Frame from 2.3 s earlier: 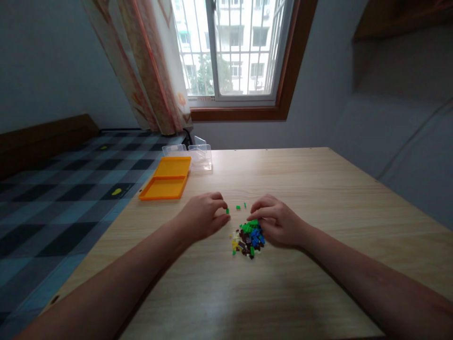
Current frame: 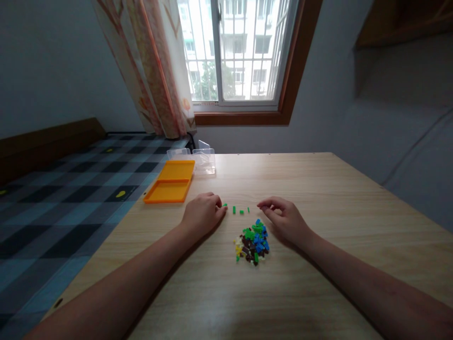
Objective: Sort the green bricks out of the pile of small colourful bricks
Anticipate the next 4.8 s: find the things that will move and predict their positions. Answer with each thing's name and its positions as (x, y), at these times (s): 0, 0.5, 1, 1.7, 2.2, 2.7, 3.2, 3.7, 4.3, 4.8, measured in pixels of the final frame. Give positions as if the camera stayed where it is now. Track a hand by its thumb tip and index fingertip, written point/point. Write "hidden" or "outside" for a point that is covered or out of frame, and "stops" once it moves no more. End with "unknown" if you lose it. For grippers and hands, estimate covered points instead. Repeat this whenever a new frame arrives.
left hand: (225, 207)/(219, 211) (224, 208)/(224, 211) (229, 210)/(233, 212) (233, 212)/(240, 210) (239, 214)/(240, 214) (238, 212)/(239, 213) (240, 214)/(240, 214) (239, 213)/(238, 214) (241, 220)/(244, 222) (242, 230)/(244, 234)
right hand: (262, 207)/(257, 208) (267, 213)/(256, 213) (267, 217)/(257, 224) (262, 215)/(249, 207) (257, 213)/(247, 209) (257, 214)/(247, 211) (254, 213)/(246, 209) (253, 212)/(245, 208) (262, 213)/(251, 217) (258, 228)/(248, 235)

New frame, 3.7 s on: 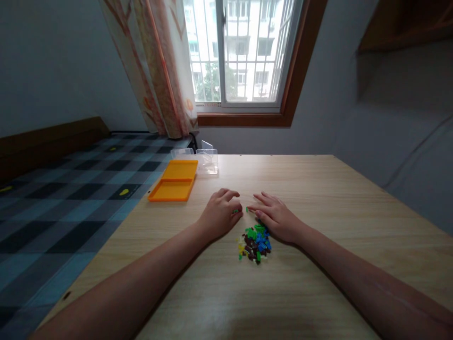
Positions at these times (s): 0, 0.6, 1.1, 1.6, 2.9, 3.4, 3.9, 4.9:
left hand: (241, 212)/(240, 213) (244, 220)/(246, 222) (245, 230)/(246, 233) (243, 227)/(243, 230) (245, 229)/(251, 231) (245, 231)/(251, 232) (241, 223)/(244, 226) (240, 221)/(243, 222)
right hand: (256, 212)/(247, 207) (264, 213)/(253, 217) (260, 228)/(251, 234) (256, 230)/(249, 233) (258, 215)/(255, 216) (262, 213)/(256, 214) stops

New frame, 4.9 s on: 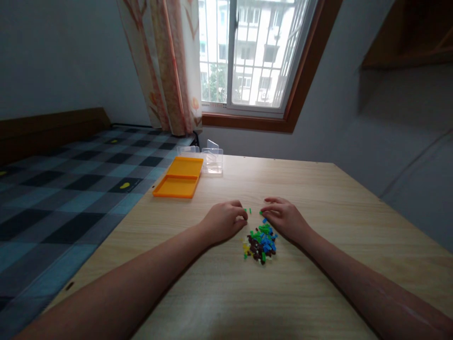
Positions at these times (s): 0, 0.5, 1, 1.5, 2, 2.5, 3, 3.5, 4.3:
tiny green brick: hidden hidden hidden hidden (269, 222) (267, 217) (265, 212) stops
tiny green brick: hidden hidden hidden hidden hidden (257, 229) (256, 223) (254, 217) (254, 217)
left hand: (244, 221)/(247, 222) (244, 215)/(247, 215) (248, 228)/(258, 230) (245, 225)/(260, 225) (248, 227)/(261, 228) (248, 227)/(258, 228) (244, 222)/(257, 222) (249, 228)/(264, 228) (247, 230)/(263, 228)
right hand: (264, 213)/(260, 213) (267, 215)/(261, 214) (274, 227)/(266, 230) (271, 226)/(263, 230) (272, 222)/(265, 225) (273, 219)/(267, 224) (273, 215)/(264, 216) (284, 226)/(267, 228) (287, 230)/(270, 235)

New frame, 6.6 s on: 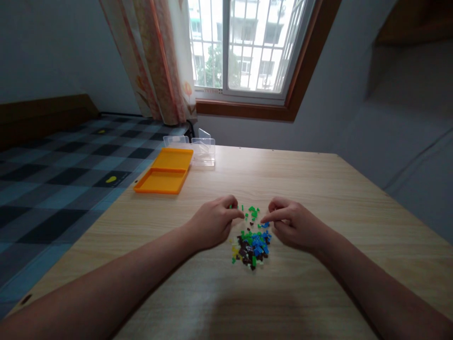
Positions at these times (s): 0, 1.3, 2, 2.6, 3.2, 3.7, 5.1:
small brown brick: (251, 224) (251, 224) (243, 228) (234, 236) (223, 245) (228, 247) hidden
left hand: (233, 219)/(246, 220) (240, 222)/(251, 222) (235, 223)/(246, 228) (226, 222)/(241, 232) (223, 243)/(222, 241) (222, 248)/(219, 240) (233, 220)/(244, 219)
right hand: (275, 222)/(259, 225) (270, 226)/(252, 230) (278, 226)/(263, 234) (268, 235)/(258, 236) (264, 229)/(258, 234) (266, 229)/(256, 233) (267, 224)/(253, 225)

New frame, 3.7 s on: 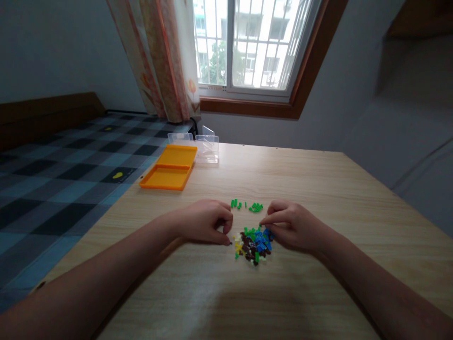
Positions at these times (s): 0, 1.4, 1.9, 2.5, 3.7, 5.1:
left hand: (225, 243)/(223, 236) (236, 216)/(248, 215) (232, 224)/(248, 231) (243, 230)/(250, 232) (233, 221)/(252, 226) (239, 223)/(253, 230)
right hand: (269, 226)/(259, 230) (271, 222)/(256, 222) (273, 222)/(256, 223) (272, 234)/(250, 237) (277, 232)/(258, 236) (271, 228)/(252, 234)

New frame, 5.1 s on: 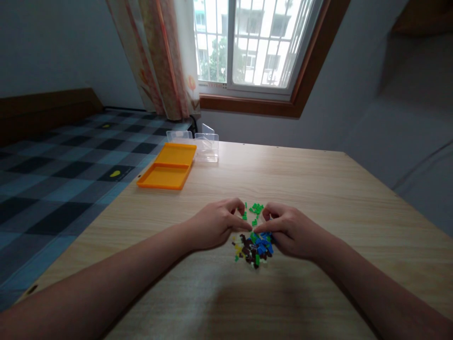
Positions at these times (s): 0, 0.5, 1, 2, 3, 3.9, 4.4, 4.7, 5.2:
left hand: (239, 224)/(253, 231) (236, 227)/(255, 236) (237, 228)/(255, 236) (231, 229)/(251, 242) (238, 226)/(254, 234) (240, 226)/(252, 231) (239, 224)/(251, 228) (228, 215)/(245, 219) (241, 223)/(251, 229)
right hand: (271, 230)/(252, 235) (274, 233)/(257, 240) (273, 232)/(256, 238) (276, 237)/(254, 242) (275, 233)/(255, 236) (275, 224)/(260, 227) (274, 223)/(260, 228) (272, 226)/(256, 231) (272, 223)/(255, 229)

